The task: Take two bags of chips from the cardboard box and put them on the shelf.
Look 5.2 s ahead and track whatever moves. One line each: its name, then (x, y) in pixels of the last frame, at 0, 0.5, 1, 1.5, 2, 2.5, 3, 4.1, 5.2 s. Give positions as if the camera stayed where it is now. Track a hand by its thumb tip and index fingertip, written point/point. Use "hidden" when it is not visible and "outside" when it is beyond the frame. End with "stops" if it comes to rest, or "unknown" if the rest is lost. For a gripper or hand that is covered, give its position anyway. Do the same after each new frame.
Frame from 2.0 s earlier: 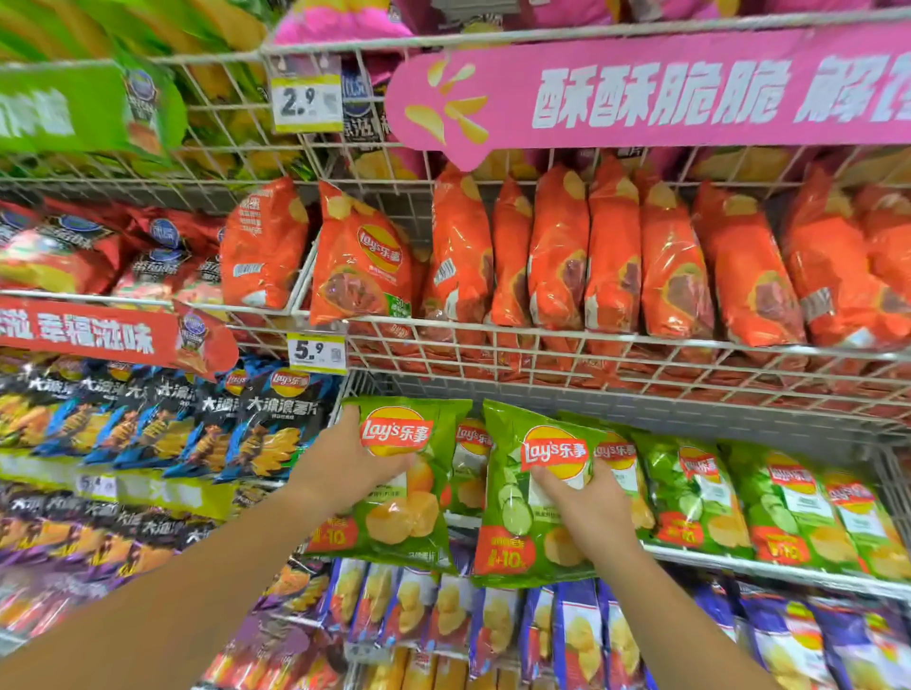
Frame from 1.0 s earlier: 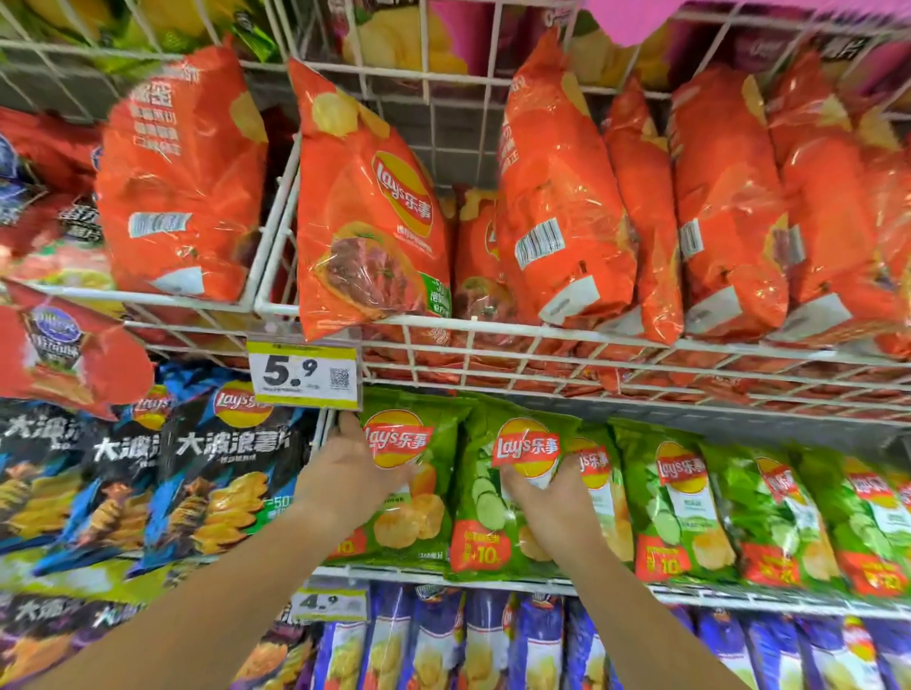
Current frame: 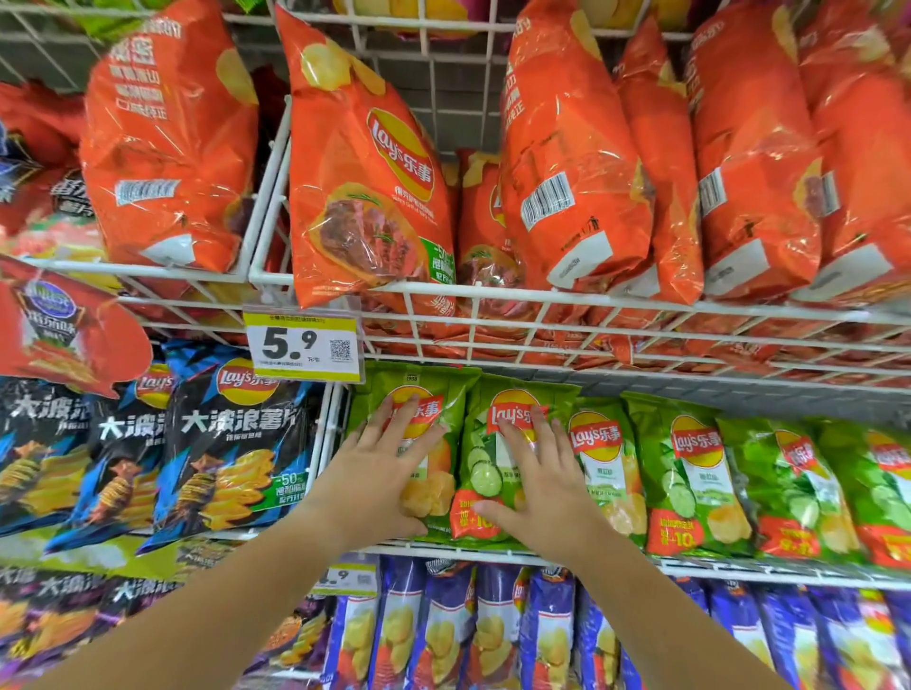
left hand: (432, 529)/(444, 416) (450, 519)/(447, 415) (558, 620)/(516, 484) outside/(635, 672) outside outside outside outside outside
right hand: (474, 500)/(503, 418) (507, 495)/(518, 429) (618, 595)/(604, 493) outside/(743, 635) outside outside outside outside outside

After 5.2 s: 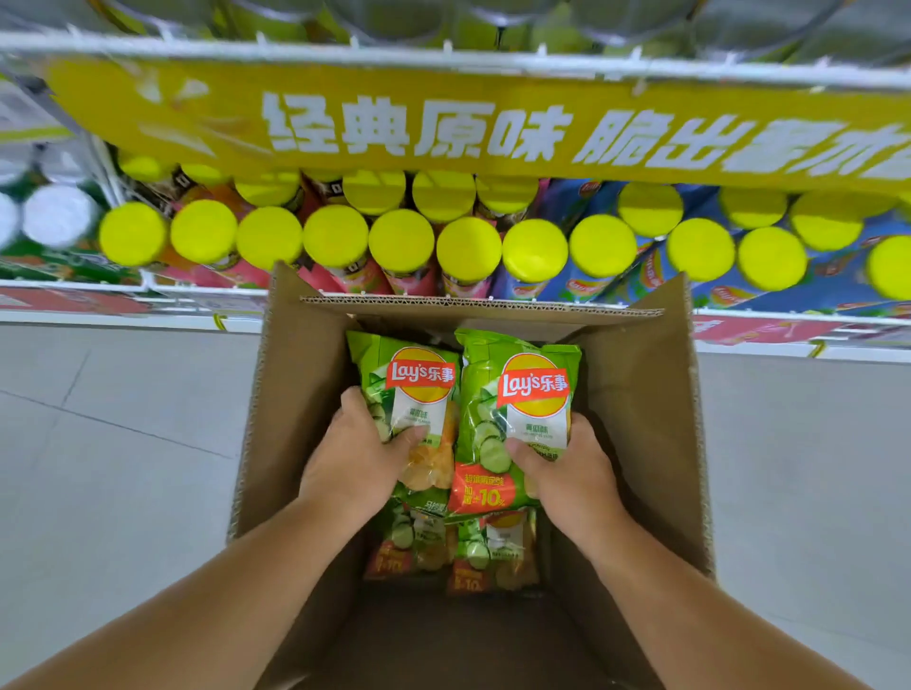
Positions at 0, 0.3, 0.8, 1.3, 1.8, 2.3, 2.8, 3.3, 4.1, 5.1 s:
green Lay's chip bag: (408, 413) (351, 438) hidden hidden hidden hidden hidden hidden hidden hidden
green Lay's chip bag: (515, 420) (542, 425) hidden hidden hidden hidden hidden hidden hidden hidden
left hand: (420, 424)/(377, 410) (370, 442)/(296, 407) unknown
right hand: (511, 446)/(540, 419) (540, 456)/(592, 407) unknown

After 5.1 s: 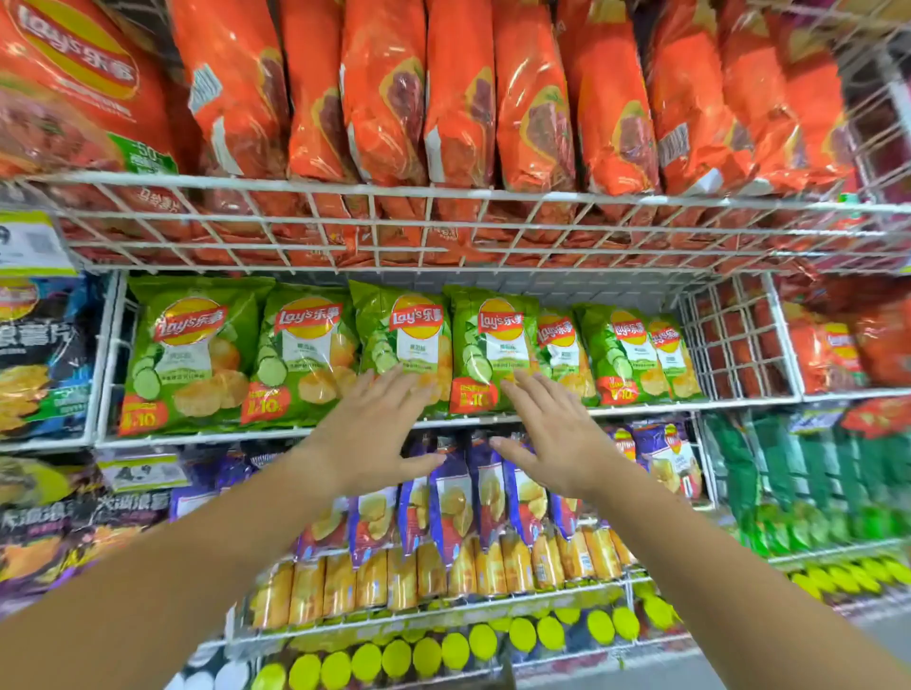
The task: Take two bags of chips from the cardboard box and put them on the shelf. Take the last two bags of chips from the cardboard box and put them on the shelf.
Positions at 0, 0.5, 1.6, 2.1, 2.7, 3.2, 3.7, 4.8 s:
left hand: (445, 456)/(436, 380) (462, 568)/(430, 482) outside outside outside outside outside outside/(357, 655)
right hand: (494, 438)/(505, 381) (506, 547)/(510, 488) outside outside outside outside outside outside

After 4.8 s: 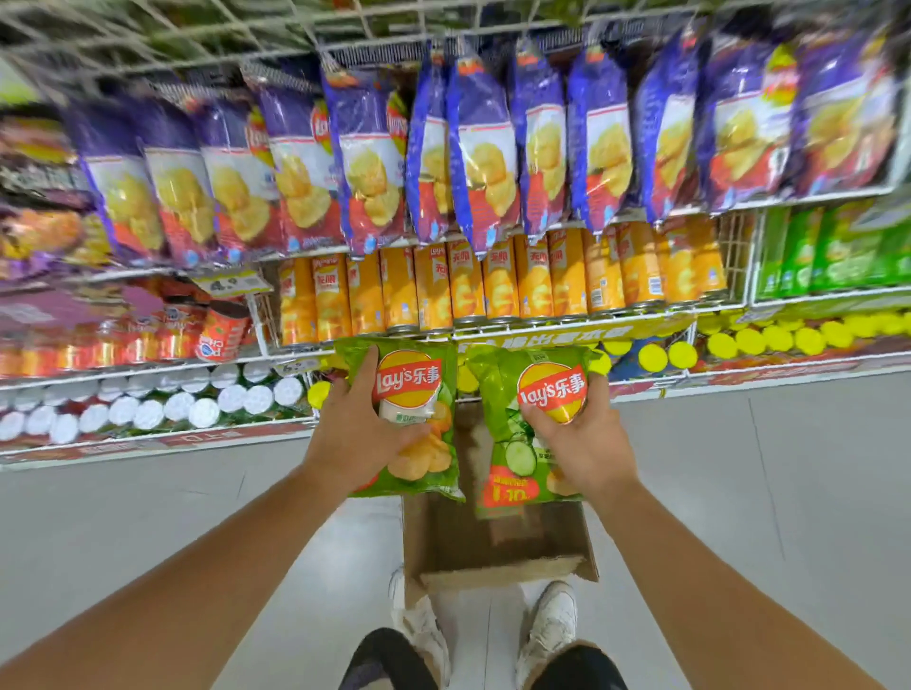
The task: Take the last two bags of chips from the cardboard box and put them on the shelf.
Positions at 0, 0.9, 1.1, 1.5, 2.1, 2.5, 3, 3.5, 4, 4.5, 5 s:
green Lay's chip bag: (403, 417) (545, 99) outside outside outside outside outside outside outside outside outside
green Lay's chip bag: (534, 424) (875, 153) outside outside outside outside outside outside outside outside outside
left hand: (432, 427)/(370, 347) (692, 98)/outside outside unknown
right hand: (523, 405)/(567, 391) outside outside outside outside outside outside outside outside outside outside

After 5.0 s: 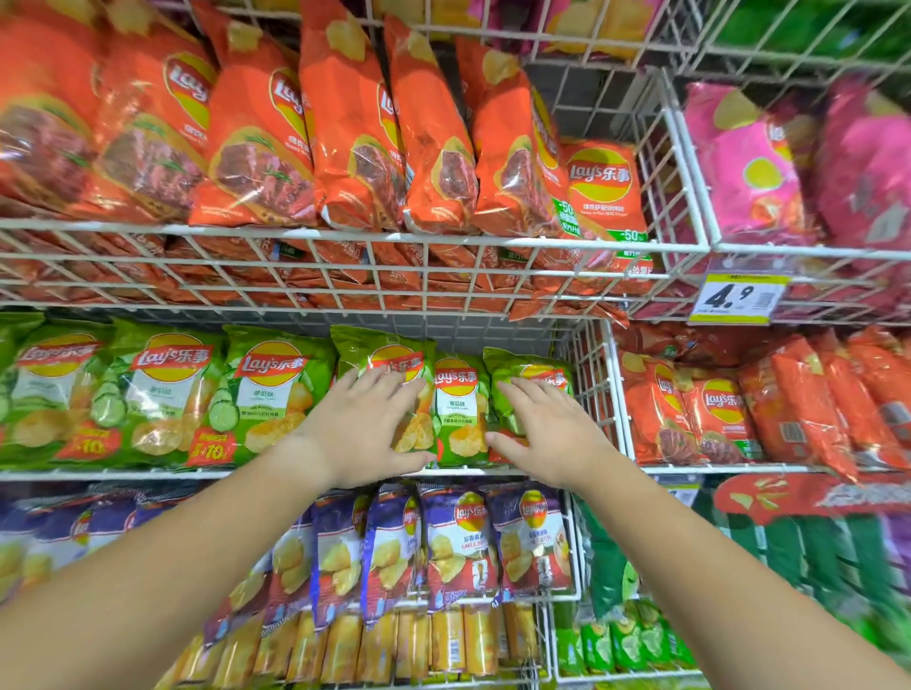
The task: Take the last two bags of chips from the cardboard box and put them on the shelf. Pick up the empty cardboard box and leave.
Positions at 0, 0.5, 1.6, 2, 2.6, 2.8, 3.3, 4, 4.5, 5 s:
left hand: (435, 454)/(423, 372) (411, 602)/(382, 478) outside outside outside outside outside outside outside outside
right hand: (487, 430)/(501, 378) (483, 546)/(492, 464) outside outside outside outside outside outside outside unknown

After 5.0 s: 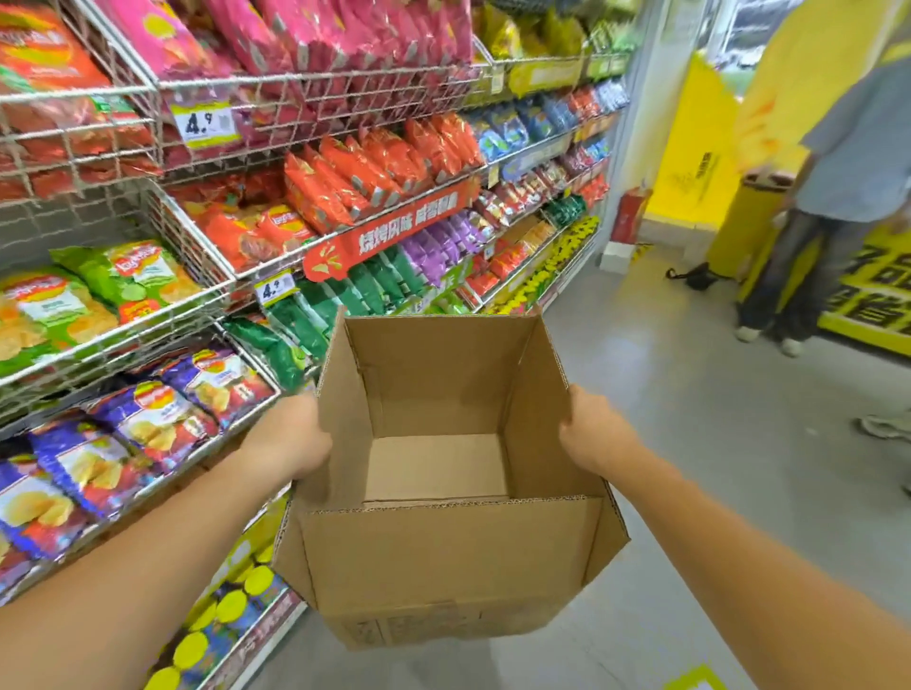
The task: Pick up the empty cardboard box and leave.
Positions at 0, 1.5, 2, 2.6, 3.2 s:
open cardboard box: (444, 472) (638, 269) (650, 257) (644, 309) (633, 353)
left hand: (321, 433)/(318, 433) (586, 243)/(581, 241) (604, 243)/(599, 240) (606, 298)/(602, 295) (597, 342)/(593, 340)
right hand: (577, 422)/(570, 404) (717, 271)/(716, 271) (717, 260)/(716, 260) (690, 321)/(696, 319) (674, 365)/(678, 365)

